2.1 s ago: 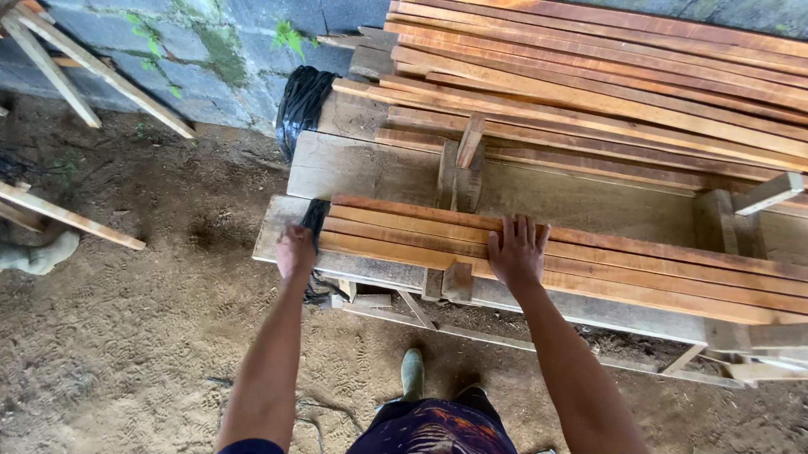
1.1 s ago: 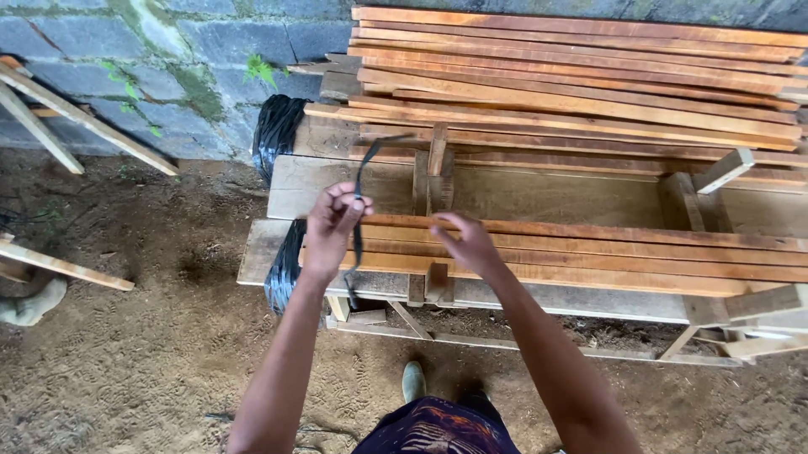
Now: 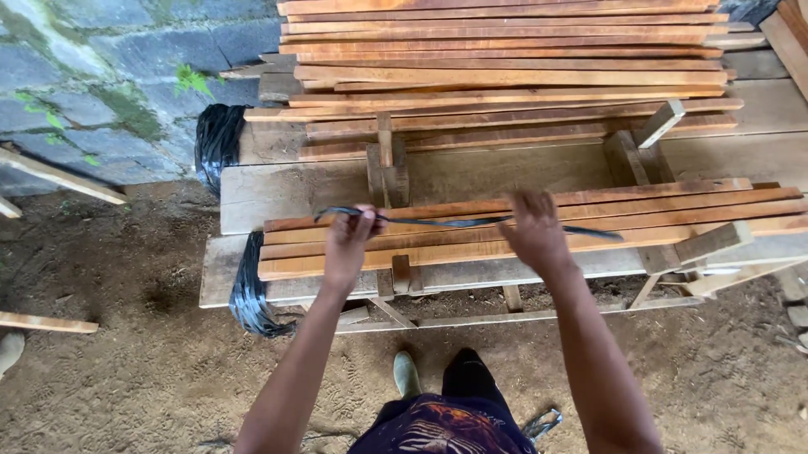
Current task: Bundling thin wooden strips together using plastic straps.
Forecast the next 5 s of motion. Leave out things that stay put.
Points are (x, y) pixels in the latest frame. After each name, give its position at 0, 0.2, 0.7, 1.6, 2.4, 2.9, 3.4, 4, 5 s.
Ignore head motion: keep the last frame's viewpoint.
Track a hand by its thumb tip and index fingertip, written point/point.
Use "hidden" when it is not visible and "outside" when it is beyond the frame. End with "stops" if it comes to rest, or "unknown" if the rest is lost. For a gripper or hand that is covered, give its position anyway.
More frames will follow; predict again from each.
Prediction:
black plastic strap: (454, 223) (461, 229) (507, 194) (500, 204) (483, 208) (467, 214) (456, 209) (448, 213) (464, 247)
left hand: (369, 210)/(371, 206) (417, 217)/(418, 212) (501, 236)/(465, 191) (486, 263)/(468, 206) (490, 265)/(478, 229) (462, 284)/(454, 285) (453, 283)/(441, 289) (451, 281)/(460, 275) (461, 284)/(465, 276)
right hand: (497, 224)/(506, 194) (456, 241)/(456, 207) (495, 193)/(495, 189) (481, 198)/(482, 202) (462, 204)/(456, 202) (456, 210)/(456, 218) (451, 206)/(461, 211) (445, 222)/(434, 201) (466, 244)/(454, 229)

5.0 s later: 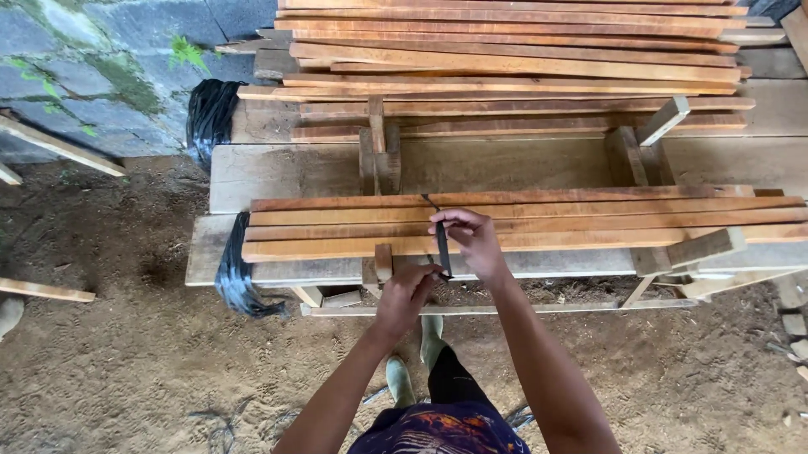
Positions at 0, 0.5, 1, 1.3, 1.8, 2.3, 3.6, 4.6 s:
black plastic strap: (441, 237) (425, 196) (425, 181) (420, 185) (419, 188) (426, 194) (422, 189) (416, 197)
left hand: (435, 275)/(440, 267) (426, 176)/(427, 177) (424, 172)/(421, 172) (420, 184)/(414, 186) (427, 189)/(419, 185) (419, 190)/(420, 199) (430, 168)/(431, 185) (397, 178)/(401, 180)
right hand: (442, 234)/(430, 219) (436, 183)/(430, 186) (433, 179)/(427, 183) (431, 180)/(429, 182) (430, 187)/(428, 184) (444, 184)/(446, 185) (430, 182)/(439, 178) (444, 158)/(445, 162)

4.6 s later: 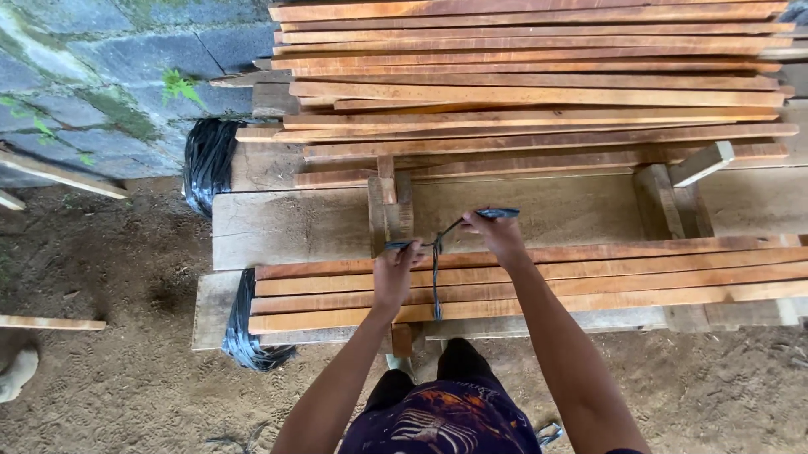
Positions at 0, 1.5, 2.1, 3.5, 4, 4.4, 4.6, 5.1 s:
black plastic strap: (437, 259) (427, 255) (426, 260) (435, 273) (434, 276) (437, 276) (437, 273) (431, 278)
left hand: (417, 243)/(421, 240) (410, 233)/(410, 252) (407, 237)/(400, 255) (423, 250)/(433, 261) (424, 243)/(436, 252) (428, 257)/(438, 267) (431, 253)/(440, 263) (425, 245)/(437, 255)
right hand: (465, 213)/(465, 216) (419, 207)/(419, 219) (424, 201)/(422, 220) (424, 221)/(429, 237) (429, 218)/(431, 235) stops

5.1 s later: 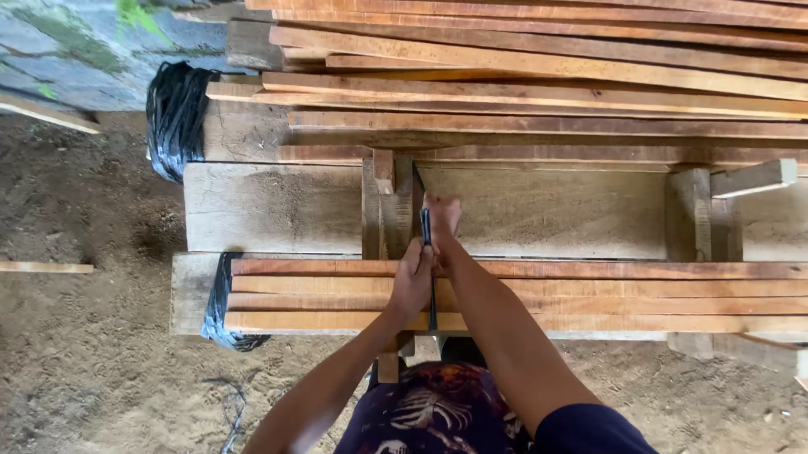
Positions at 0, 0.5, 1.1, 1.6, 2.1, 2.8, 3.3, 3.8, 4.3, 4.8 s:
black plastic strap: (431, 271) (436, 272) (434, 271) (435, 276) (432, 272) (433, 270) (434, 270) (437, 273) (445, 279) (439, 274)
left hand: (427, 244)/(440, 257) (427, 257)/(439, 268) (425, 251)/(436, 265) (426, 237)/(432, 238) (414, 228)/(422, 226) (423, 266)/(421, 268) (423, 249)/(418, 264) (429, 249)/(429, 252) (440, 263)/(436, 252) (443, 269)/(429, 264)
right hand: (432, 193)/(431, 212) (430, 198)/(429, 219) (438, 198)/(436, 217) (474, 261)/(468, 278) (441, 287)/(434, 266) (438, 289)/(432, 266) (440, 292)/(435, 269) (445, 301)/(439, 282) (466, 286)/(455, 296) (425, 238)/(420, 217)

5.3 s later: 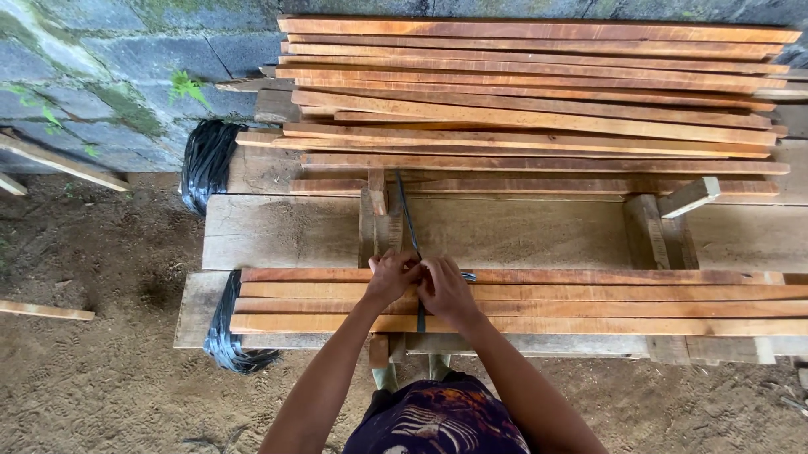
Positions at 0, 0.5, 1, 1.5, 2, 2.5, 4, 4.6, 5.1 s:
left hand: (425, 264)/(417, 267) (417, 271)/(415, 263) (415, 270)/(400, 270) (415, 267)/(399, 270) (411, 269)/(406, 265) (413, 269)/(414, 265) (411, 273)/(407, 283) (412, 270)/(404, 279) (409, 269)/(400, 284)
right hand: (422, 281)/(421, 263) (420, 274)/(417, 259) (420, 271)/(416, 260) (418, 264)/(419, 268) (411, 259)/(428, 268) (415, 258)/(426, 265) (424, 252)/(424, 251) (419, 242)/(427, 246) (424, 244)/(427, 249)

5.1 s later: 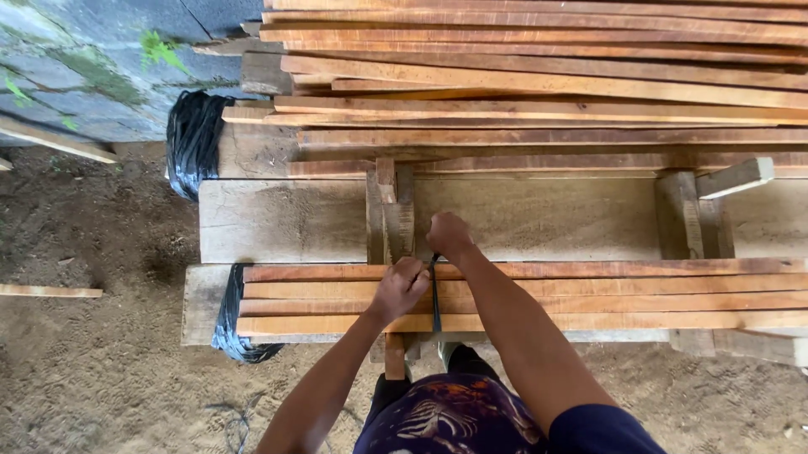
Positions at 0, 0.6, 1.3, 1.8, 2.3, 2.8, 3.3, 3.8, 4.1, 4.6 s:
black plastic strap: hidden hidden hidden hidden hidden hidden hidden (226, 305) (209, 321) (311, 380)
bundle of thin wooden strips: (537, 296) (537, 291) (543, 284) (541, 272) (535, 258) stops
left hand: (426, 269)/(416, 284) (388, 261)/(387, 263) (360, 253)/(347, 273) (351, 251)/(347, 249) (361, 290)/(350, 258) (362, 299)/(353, 266) (237, 322)/(234, 317) (230, 307)/(226, 308) (205, 329)/(213, 320) (321, 400)/(318, 398)
right hand: (437, 232)/(439, 237) (449, 245)/(457, 254) (442, 251)/(467, 275) (457, 251)/(468, 242) (442, 284)/(461, 249) (426, 296)/(456, 252) (421, 298)/(455, 255) (421, 306)/(456, 258) (418, 308)/(453, 258) (435, 341)/(452, 285)

